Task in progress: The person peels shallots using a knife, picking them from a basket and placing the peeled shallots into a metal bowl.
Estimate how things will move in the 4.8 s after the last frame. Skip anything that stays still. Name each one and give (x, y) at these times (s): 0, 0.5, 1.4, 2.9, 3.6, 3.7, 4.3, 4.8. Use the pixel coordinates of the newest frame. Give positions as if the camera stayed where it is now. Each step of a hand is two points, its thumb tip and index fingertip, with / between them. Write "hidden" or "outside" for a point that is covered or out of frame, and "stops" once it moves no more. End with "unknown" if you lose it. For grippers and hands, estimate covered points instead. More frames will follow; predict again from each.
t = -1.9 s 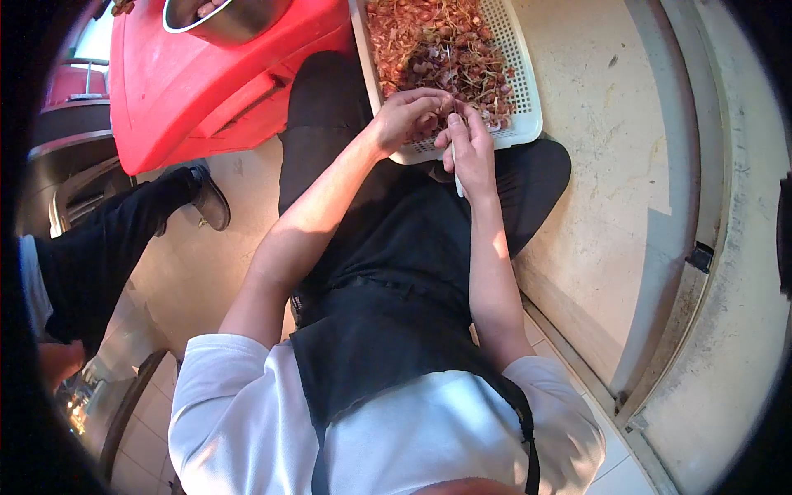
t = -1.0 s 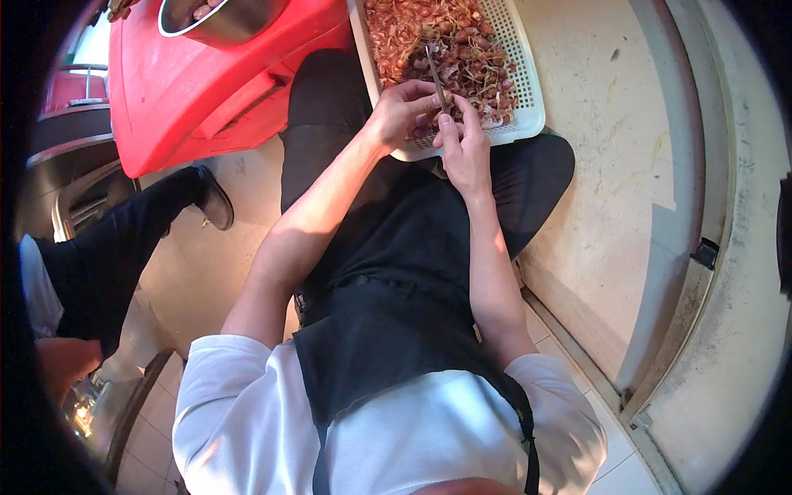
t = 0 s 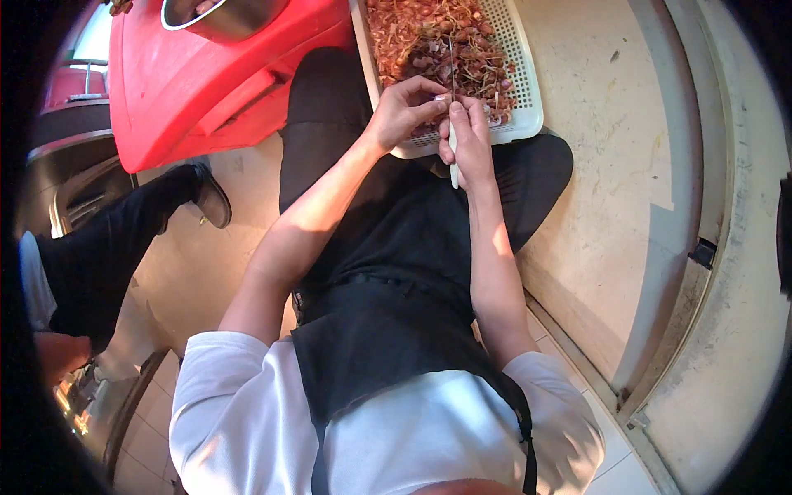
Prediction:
white-handled knife: (453, 111) (457, 104) (452, 98) (456, 106) (474, 115) (474, 115) (470, 119) (450, 109)
left hand: (445, 102)/(446, 93) (426, 86)/(433, 86) (443, 94)/(447, 87) (434, 88)/(444, 89) (433, 95)/(441, 81) (436, 103)/(447, 84) (443, 100)/(451, 87) (443, 98)/(448, 93)
right hand: (456, 103)/(448, 102) (460, 100)/(450, 101) (452, 99)/(451, 98) (455, 110)/(463, 96) (462, 106)/(460, 106) (462, 106)/(459, 106) (468, 110)/(464, 101) (446, 117)/(457, 99)

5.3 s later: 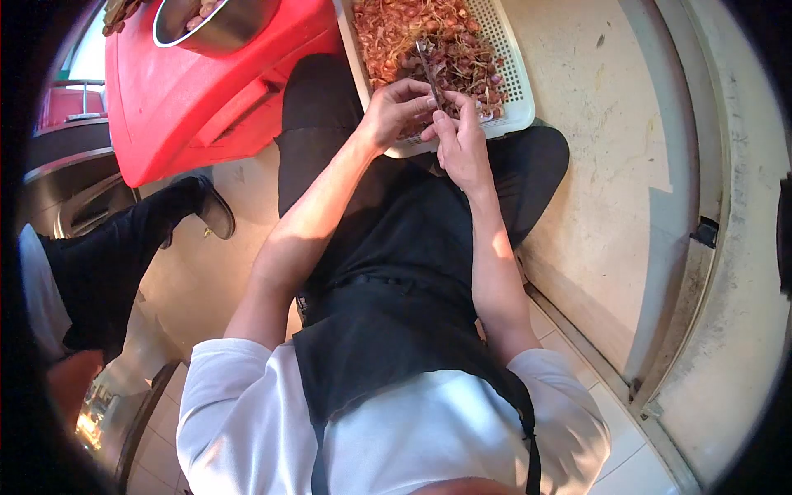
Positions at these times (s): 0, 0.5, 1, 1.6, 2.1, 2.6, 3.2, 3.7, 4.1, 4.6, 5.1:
white-handled knife: (439, 105) (445, 107) (453, 108) (442, 113) (445, 114) (443, 113) (448, 114) (449, 116) (449, 116) (444, 117) (451, 120)
right hand: (439, 114)/(443, 101) (442, 110)/(444, 105) (457, 106)/(450, 104) (441, 120)/(445, 108) (447, 114)/(445, 109) (442, 119)/(444, 104) (447, 116)/(445, 107) (450, 117)/(446, 107) (451, 120)/(450, 107) (446, 123)/(446, 114) (453, 122)/(451, 110)

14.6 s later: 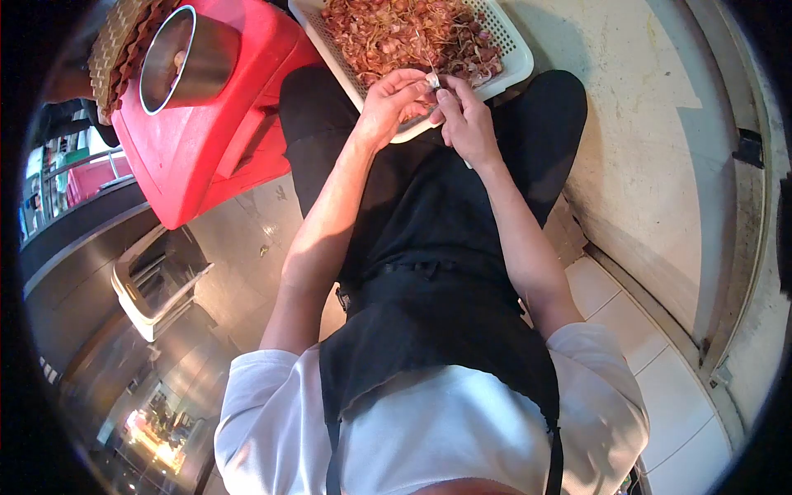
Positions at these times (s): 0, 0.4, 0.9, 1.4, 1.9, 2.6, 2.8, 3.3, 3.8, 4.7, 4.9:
right hand: (441, 93)/(436, 85) (438, 98)/(439, 83) (431, 100)/(429, 80) (432, 101)/(431, 83) (437, 97)/(433, 80) (437, 94)/(436, 76) (444, 91)/(440, 76) (448, 87)/(450, 70) (437, 92)/(438, 73) (438, 97)/(433, 81) (446, 95)/(441, 79)

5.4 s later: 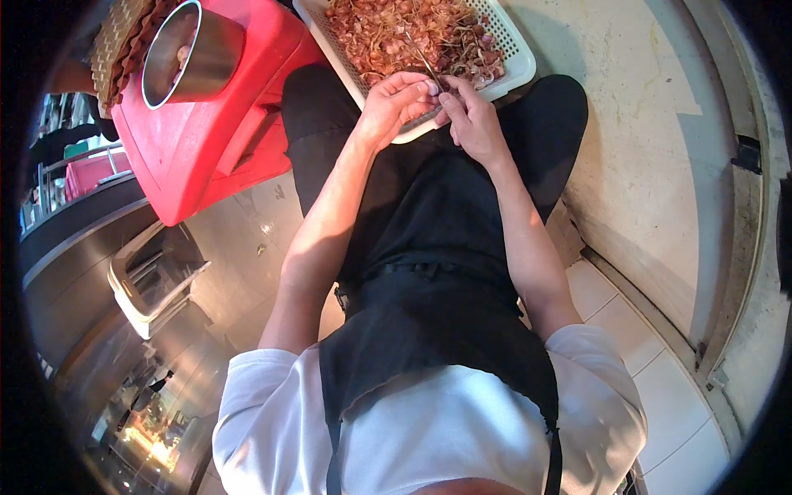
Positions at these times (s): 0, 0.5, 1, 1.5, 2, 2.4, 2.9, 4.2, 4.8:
white-handled knife: (441, 89) (435, 92) (444, 87) (475, 101) (489, 111) (487, 92) (503, 77) (460, 106) (474, 94)
small shallot: (431, 87) (425, 85) (426, 83) (365, 62) hidden hidden hidden hidden hidden
small shallot: hidden hidden hidden hidden hidden hidden hidden (431, 89) (412, 86)
left hand: (420, 84)/(427, 80) (415, 82)/(424, 79) (415, 82)/(426, 73) (364, 62)/(376, 57) (241, 9)/outside (450, 105)/(462, 97) (387, 57)/(388, 52) (439, 99)/(442, 85) (416, 92)/(419, 71)
right hand: (442, 98)/(439, 82) (436, 101)/(435, 82) (446, 95)/(442, 82) (477, 78)/(486, 59) (493, 71)/(489, 56) (499, 64)/(488, 56) (511, 69)/(490, 69) (458, 82)/(454, 69) (456, 87)/(469, 71)

